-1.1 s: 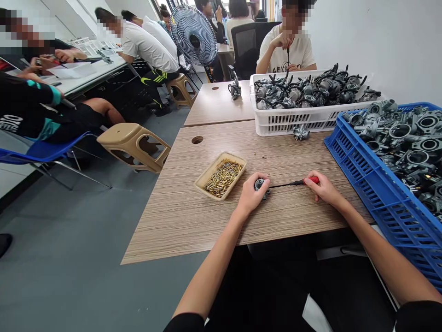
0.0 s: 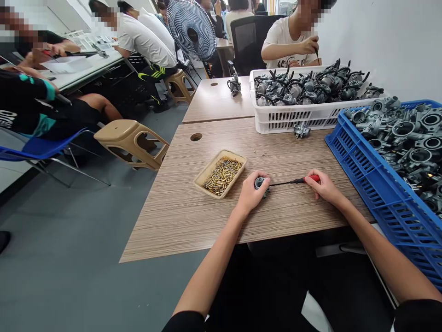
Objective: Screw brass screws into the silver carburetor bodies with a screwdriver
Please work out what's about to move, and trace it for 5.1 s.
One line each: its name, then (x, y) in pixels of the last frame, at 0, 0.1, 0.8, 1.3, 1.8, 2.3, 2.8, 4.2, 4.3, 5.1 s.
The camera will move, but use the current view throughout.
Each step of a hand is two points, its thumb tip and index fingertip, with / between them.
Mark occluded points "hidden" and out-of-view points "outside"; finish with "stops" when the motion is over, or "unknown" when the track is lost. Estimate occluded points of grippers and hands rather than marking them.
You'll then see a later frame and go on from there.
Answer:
red-handled screwdriver: (297, 181) (297, 181) (297, 181) (297, 180) (297, 181) (297, 180) (297, 181) (303, 175) (301, 174) (284, 173)
left hand: (269, 178)/(267, 181) (269, 178)/(267, 181) (268, 178)/(267, 181) (268, 178)/(267, 181) (268, 178)/(267, 181) (269, 178)/(267, 181) (268, 177)/(267, 181) (269, 183)/(268, 180) (271, 183)/(268, 179) (242, 165)/(258, 168)
right hand: (304, 177)/(308, 181) (304, 177)/(308, 181) (304, 177)/(309, 182) (304, 177)/(308, 182) (303, 177)/(308, 181) (304, 177)/(309, 182) (304, 179)/(309, 182) (310, 173)/(315, 180) (306, 174)/(312, 180) (255, 195)/(250, 174)

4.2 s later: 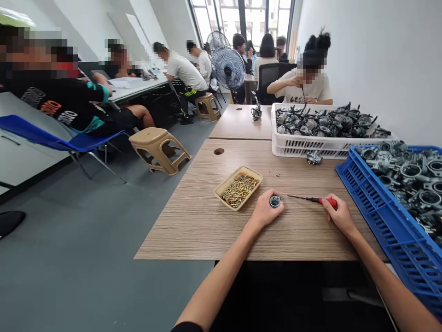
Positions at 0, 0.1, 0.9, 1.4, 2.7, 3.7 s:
red-handled screwdriver: (314, 200) (312, 199) (296, 195) stops
silver carburetor body: (276, 201) (276, 201) (270, 206) (276, 197) outside hidden
left hand: (282, 203)/(280, 199) (283, 203)/(280, 199) (259, 182)/(272, 187) (264, 183)/(271, 188) (276, 197)/(277, 197) (278, 200)/(279, 198)
right hand: (321, 198)/(325, 207) (317, 199)/(322, 206) (267, 213)/(265, 192) (270, 202)/(275, 191) outside unknown

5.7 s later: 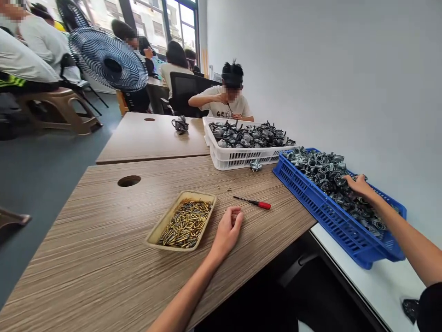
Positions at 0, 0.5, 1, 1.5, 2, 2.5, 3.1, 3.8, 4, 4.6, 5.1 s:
silver carburetor body: (349, 182) (301, 189) (248, 213) (246, 216) (248, 216) stops
left hand: (241, 212)/(241, 211) (249, 219)/(244, 211) (256, 231)/(243, 203) (248, 223)/(246, 206) (248, 224)/(245, 209) (237, 219)/(242, 213) (212, 221)/(219, 218) (186, 215)/(194, 215) (185, 215)/(190, 219) (191, 215)/(197, 217) (194, 213)/(198, 213)
right hand: (340, 174)/(354, 175) (296, 193)/(303, 182) (245, 217)/(252, 207) unknown

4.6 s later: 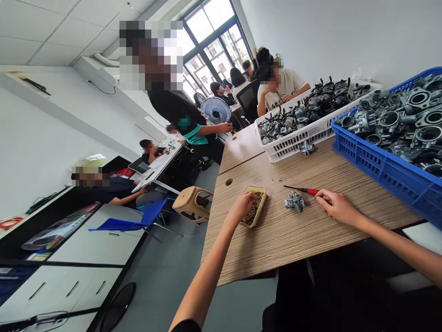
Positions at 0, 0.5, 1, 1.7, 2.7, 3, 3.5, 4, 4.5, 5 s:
red-handled screwdriver: (304, 190) (306, 190) (304, 189) (304, 189) (303, 189) (304, 189) (305, 189) (302, 182) (285, 189) (285, 188)
silver carburetor body: (295, 201) (295, 201) (295, 201) (295, 201) (296, 201) (296, 201) (298, 200) (298, 196) (290, 190) (290, 190)
left hand: (252, 200)/(257, 201) (253, 199)/(257, 199) (256, 200)/(258, 201) (256, 201)/(259, 202) (289, 207)/(292, 209) (291, 207)/(295, 209) (295, 204)/(299, 205) (297, 197)/(297, 198) (290, 193)/(291, 192) (290, 192)/(291, 192)
right hand: (315, 198)/(317, 202) (315, 198)/(317, 203) (315, 198)/(316, 202) (315, 198)/(316, 203) (315, 198)/(317, 202) (315, 198)/(317, 203) (322, 194)/(319, 194) (318, 185)/(317, 183) (314, 185)/(313, 181) (313, 185)/(314, 182)

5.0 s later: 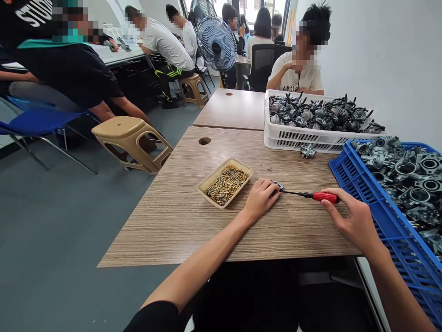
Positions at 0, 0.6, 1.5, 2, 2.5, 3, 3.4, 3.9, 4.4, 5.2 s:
red-handled screwdriver: (309, 195) (308, 196) (304, 204) (306, 202) (307, 202) (306, 202) stops
left hand: (278, 191)/(279, 192) (278, 192)/(280, 190) (277, 194)/(277, 181) (278, 194)/(279, 183) (277, 195)/(279, 184) (276, 195)/(278, 183) (277, 195)/(278, 183) (277, 195)/(278, 183) (276, 194)/(278, 182) (274, 192)/(272, 170)
right hand: (322, 200)/(320, 195) (322, 201)/(320, 195) (311, 212)/(310, 198) (313, 208)/(317, 206) (313, 206)/(321, 207) (313, 208)/(316, 205) (312, 209)/(314, 201) (313, 206)/(315, 203) (313, 204)/(317, 204) (311, 204)/(310, 202)

